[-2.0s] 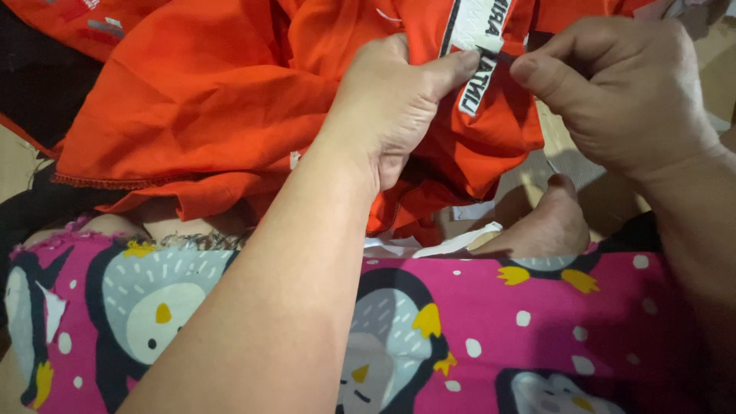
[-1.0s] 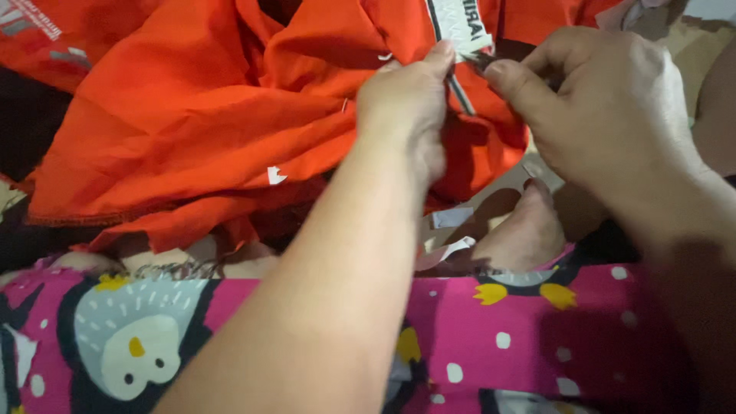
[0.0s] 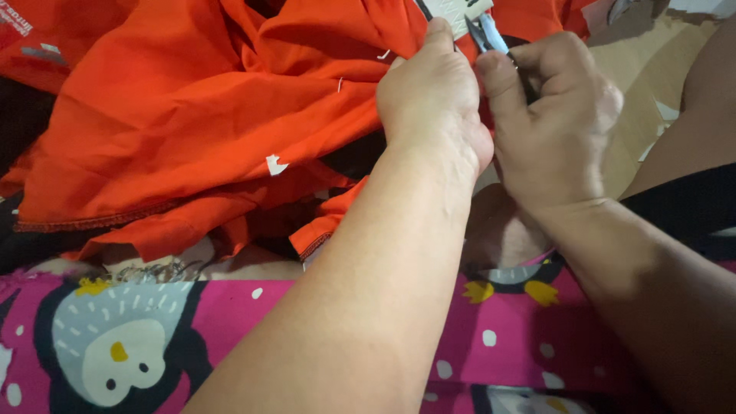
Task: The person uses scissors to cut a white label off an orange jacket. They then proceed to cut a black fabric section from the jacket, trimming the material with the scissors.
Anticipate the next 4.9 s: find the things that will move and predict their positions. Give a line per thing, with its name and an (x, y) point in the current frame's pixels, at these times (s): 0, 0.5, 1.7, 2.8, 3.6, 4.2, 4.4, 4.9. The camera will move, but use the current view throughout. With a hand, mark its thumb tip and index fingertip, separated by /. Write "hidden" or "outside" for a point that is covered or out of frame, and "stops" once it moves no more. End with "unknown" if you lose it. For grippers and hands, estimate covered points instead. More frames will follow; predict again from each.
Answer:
orange and black jacket: (276, 103) (273, 99) (276, 105) (280, 57) (287, 71) (232, 109) (200, 108) (126, 49)
black thread snip scissors: (497, 48) (482, 47) (523, 36) (477, 75) (399, 131) (280, 90) (224, 88) (234, 12)
left hand: (439, 19)/(445, 41) (450, 24)/(455, 34) (434, 65)/(431, 54) (397, 123)/(348, 118) (261, 135)/(244, 153) (189, 157)/(173, 134) (126, 161)/(92, 143) (168, 138)/(190, 129)
right hand: (492, 56)/(509, 72) (487, 55)/(499, 82) (486, 41)/(513, 91) (457, 103)/(461, 102) (381, 162)/(396, 140) (274, 123)/(280, 117) (212, 133)/(216, 119) (203, 34)/(234, 44)

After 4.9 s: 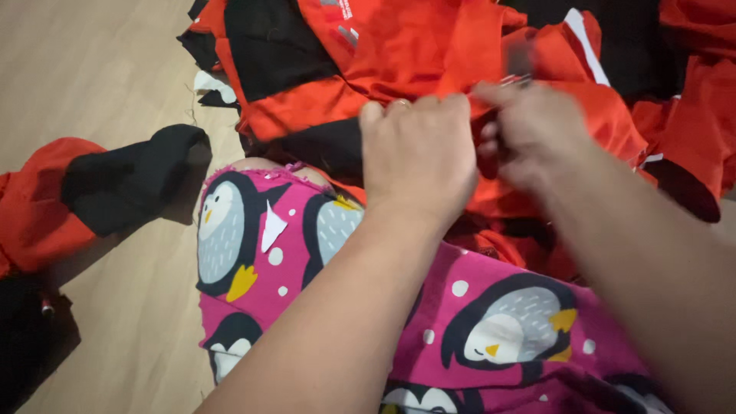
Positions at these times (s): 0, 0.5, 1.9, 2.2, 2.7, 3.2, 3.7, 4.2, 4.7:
orange and black jacket: (443, 63) (515, 58) (514, 112) (496, 118) (464, 134) (477, 118) (476, 121) (458, 102) (512, 122)
black thread snip scissors: (517, 71) (589, 113) (684, 100) (571, 119) (520, 77) (549, 82) (564, 87) (493, 85) (604, 103)
left hand: (447, 126)/(450, 126) (471, 38)/(492, 105) (466, 99)/(477, 88) (430, 80)/(449, 73) (448, 96)/(461, 89) (419, 90)/(445, 90) (410, 115)/(413, 109) (436, 116)/(444, 112) (512, 132)/(495, 149)
right hand: (482, 74)/(503, 88) (618, 54)/(584, 45) (610, 80)/(653, 92) (545, 127)/(551, 127) (480, 90)/(489, 94) (500, 102)/(516, 95) (510, 100)/(521, 101) (459, 112)/(468, 94) (566, 112)/(562, 116)

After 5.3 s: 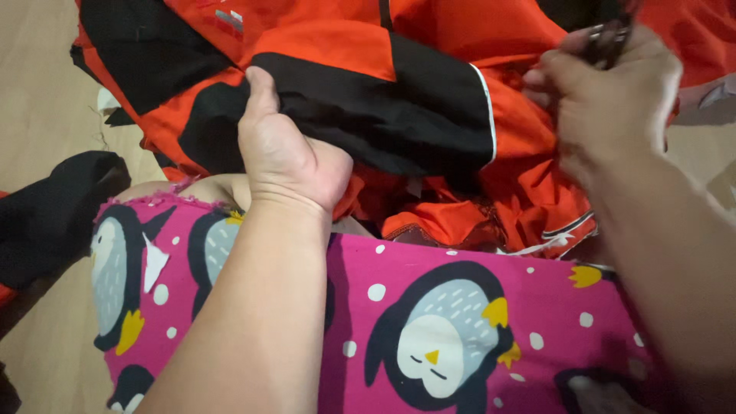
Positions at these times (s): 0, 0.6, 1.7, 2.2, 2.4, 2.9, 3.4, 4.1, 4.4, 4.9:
orange and black jacket: (425, 92) (432, 97) (429, 83) (461, 69) (435, 46) (425, 52) (413, 88) (489, 85) (508, 84) (447, 87)
black thread snip scissors: (608, 40) (620, 88) (492, 90) (565, 68) (601, 57) (717, 23) (462, 24) (699, 68) (557, 113) (522, 68)
left hand: (254, 64)/(298, 42) (318, 51)/(329, 66) (423, 137)/(428, 181) (408, 74)/(386, 83) (356, 63)/(342, 48) (356, 68)/(366, 75) (436, 195)/(399, 192) (457, 63)/(420, 7) (506, 64)/(498, 66) (360, 50)/(389, 51)
right hand: (540, 58)/(561, 47) (608, 118)/(594, 113) (454, 125)/(521, 59) (559, 50)/(570, 48) unknown

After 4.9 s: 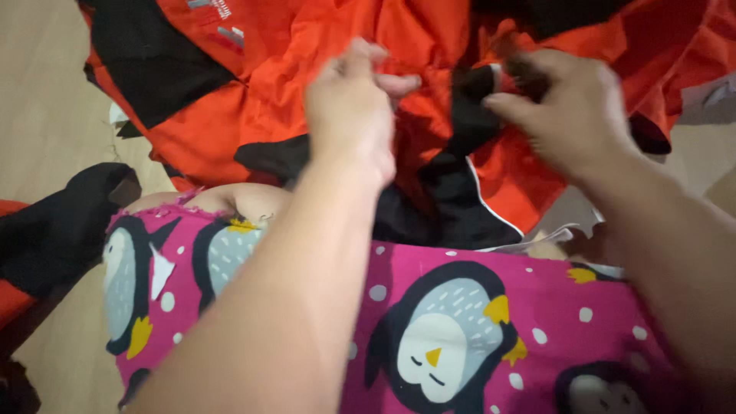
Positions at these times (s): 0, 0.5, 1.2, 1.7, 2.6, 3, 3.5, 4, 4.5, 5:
orange and black jacket: (449, 92) (459, 93) (440, 99) (418, 86) (426, 89) (425, 101) (417, 98) (410, 99) (406, 83) (406, 85)
black thread snip scissors: (523, 71) (556, 49) (504, 147) (499, 60) (490, 79) (503, 85) (469, 117) (468, 120) (425, 115) (433, 111)
left hand: (359, 58)/(388, 58) (459, 112)/(426, 139) (388, 43)/(389, 49) (364, 53)/(358, 52) (419, 103)/(367, 151) (389, 110)/(366, 149) (394, 80)/(369, 110) (368, 106)/(363, 125) (373, 103)/(372, 127) (402, 108)/(383, 108)
right hand: (498, 100)/(508, 63) (513, 83)/(530, 47) (468, 151)/(478, 161) (438, 82)/(462, 62) (431, 117)/(462, 112) (442, 123)/(471, 123) (442, 156)/(457, 153) (453, 144)/(463, 148) (429, 133)/(435, 93) (439, 130)/(445, 91)

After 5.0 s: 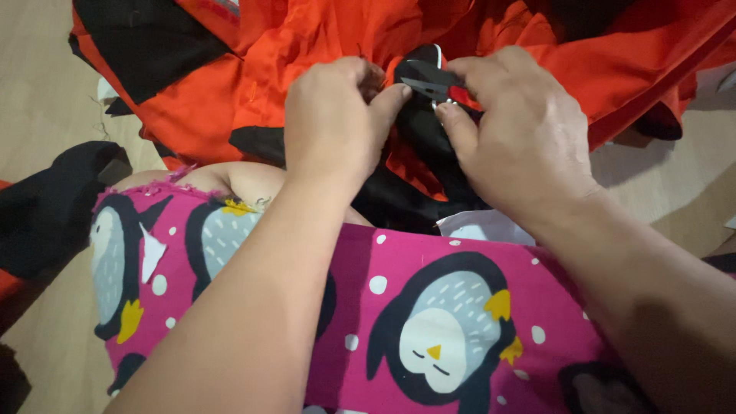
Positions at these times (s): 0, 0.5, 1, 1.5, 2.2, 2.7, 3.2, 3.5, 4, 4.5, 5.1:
orange and black jacket: (408, 63) (413, 50) (415, 41) (417, 67) (412, 46) (415, 43) (420, 54) (448, 56) stops
black thread snip scissors: (437, 90) (432, 81) (438, 75) (467, 66) (429, 78) (440, 77) (434, 91) (463, 68) (507, 33) (498, 128) (592, 36)
left hand: (404, 86)/(384, 87) (379, 67)/(376, 92) (400, 76)/(382, 100) (369, 63)/(380, 80) (353, 49)/(370, 72) (363, 50)/(378, 72) (364, 48)/(377, 68) (344, 47)/(360, 61) (410, 59)/(425, 69) (487, 124)/(497, 152) (503, 24)/(508, 18)
right hand: (442, 109)/(450, 68) (440, 106)/(447, 63) (443, 102)/(452, 62) (462, 86)/(460, 62) (437, 100)/(441, 65) (451, 95)/(451, 66) (444, 101)/(443, 81) (480, 49)/(483, 76) (464, 58)/(487, 45) (472, 150)/(464, 136) (540, 45)/(543, 51)

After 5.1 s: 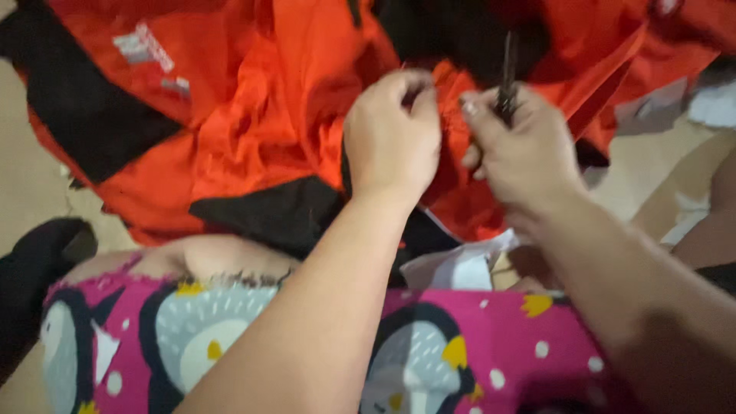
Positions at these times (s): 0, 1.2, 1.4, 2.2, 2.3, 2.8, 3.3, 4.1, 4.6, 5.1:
orange and black jacket: (449, 92) (449, 92) (478, 60) (460, 41) (462, 43) (466, 53) (454, 79) (452, 75) (445, 83) (417, 94)
black thread snip scissors: (507, 92) (574, 71) (546, 88) (473, 98) (469, 101) (468, 108) (487, 120) (465, 116) (523, 110) (477, 102)
left hand: (426, 89)/(432, 81) (445, 37)/(449, 49) (414, 22)/(412, 36) (397, 19)/(397, 30) (397, 18)/(395, 29) (425, 67)/(417, 87) (407, 61)/(412, 75) (417, 65)/(421, 80) (404, 60)/(403, 81) (405, 117)/(413, 111)
right hand: (464, 102)/(468, 107) (527, 71)/(523, 71) (516, 99)/(512, 97) (462, 146)/(449, 129) (463, 145)/(442, 132) (460, 164)/(445, 141) (469, 134)/(476, 109) (472, 128)/(475, 105) (498, 111)/(503, 83) (445, 112)/(469, 111)

